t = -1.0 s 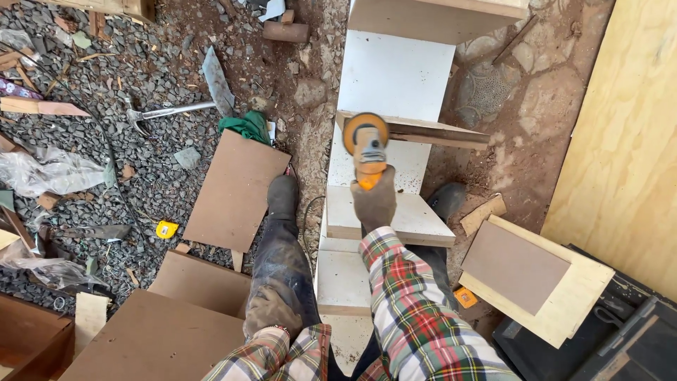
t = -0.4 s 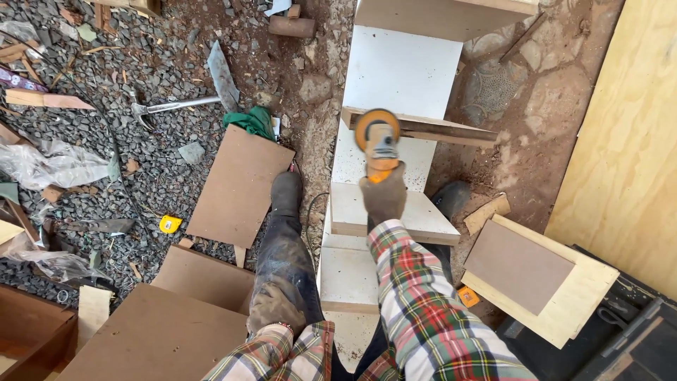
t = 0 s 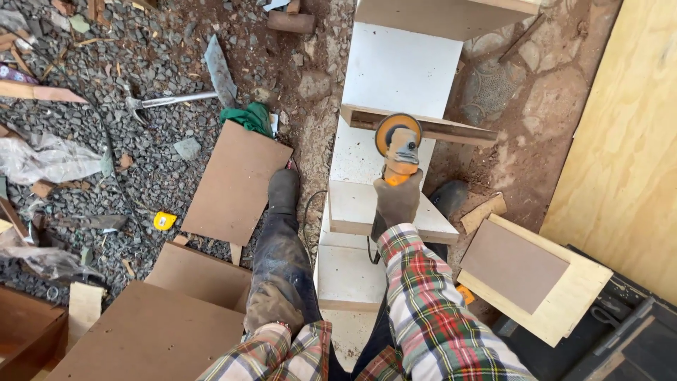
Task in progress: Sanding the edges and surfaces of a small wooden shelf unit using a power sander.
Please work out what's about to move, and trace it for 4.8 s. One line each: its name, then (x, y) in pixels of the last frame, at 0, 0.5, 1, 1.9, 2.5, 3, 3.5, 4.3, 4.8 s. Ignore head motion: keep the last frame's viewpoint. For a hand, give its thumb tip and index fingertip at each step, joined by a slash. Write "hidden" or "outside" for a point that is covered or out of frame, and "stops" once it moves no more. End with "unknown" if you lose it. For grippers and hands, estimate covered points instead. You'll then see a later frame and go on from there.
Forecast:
orange and black power sander: (400, 166) (399, 168) (406, 161) (380, 158) (391, 162) (405, 163) (451, 166) (390, 160) (369, 153)
right hand: (377, 182)/(399, 168) (380, 187)/(400, 172) (384, 180)/(404, 164) (368, 178)/(389, 164) (377, 182)/(398, 169) (390, 183)/(412, 172) (429, 181)/(457, 170) (373, 181)/(395, 168) (357, 175)/(377, 160)

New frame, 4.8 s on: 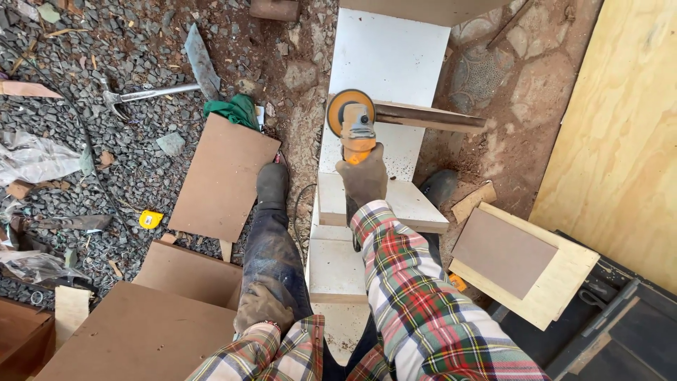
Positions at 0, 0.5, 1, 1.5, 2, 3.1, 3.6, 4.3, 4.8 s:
orange and black power sander: (358, 144) (446, 157) (468, 154) (426, 151) (370, 146) (466, 154) (381, 151) (384, 205) (465, 232)
left hand: (290, 310)/(245, 286) (292, 305)/(248, 281) (292, 306)/(247, 280) (293, 306)/(248, 279) (291, 306)/(249, 282) (294, 308)/(250, 283) (295, 305)/(253, 280) (285, 232)/(268, 220) (436, 117)/(438, 121)
right hand: (346, 166)/(365, 151) (421, 173)/(440, 162) (440, 166)/(461, 160) (402, 170)/(421, 155) (354, 167)/(376, 153) (438, 167)/(460, 159) (360, 170)/(380, 154) (358, 219)/(375, 196) (444, 231)/(455, 223)

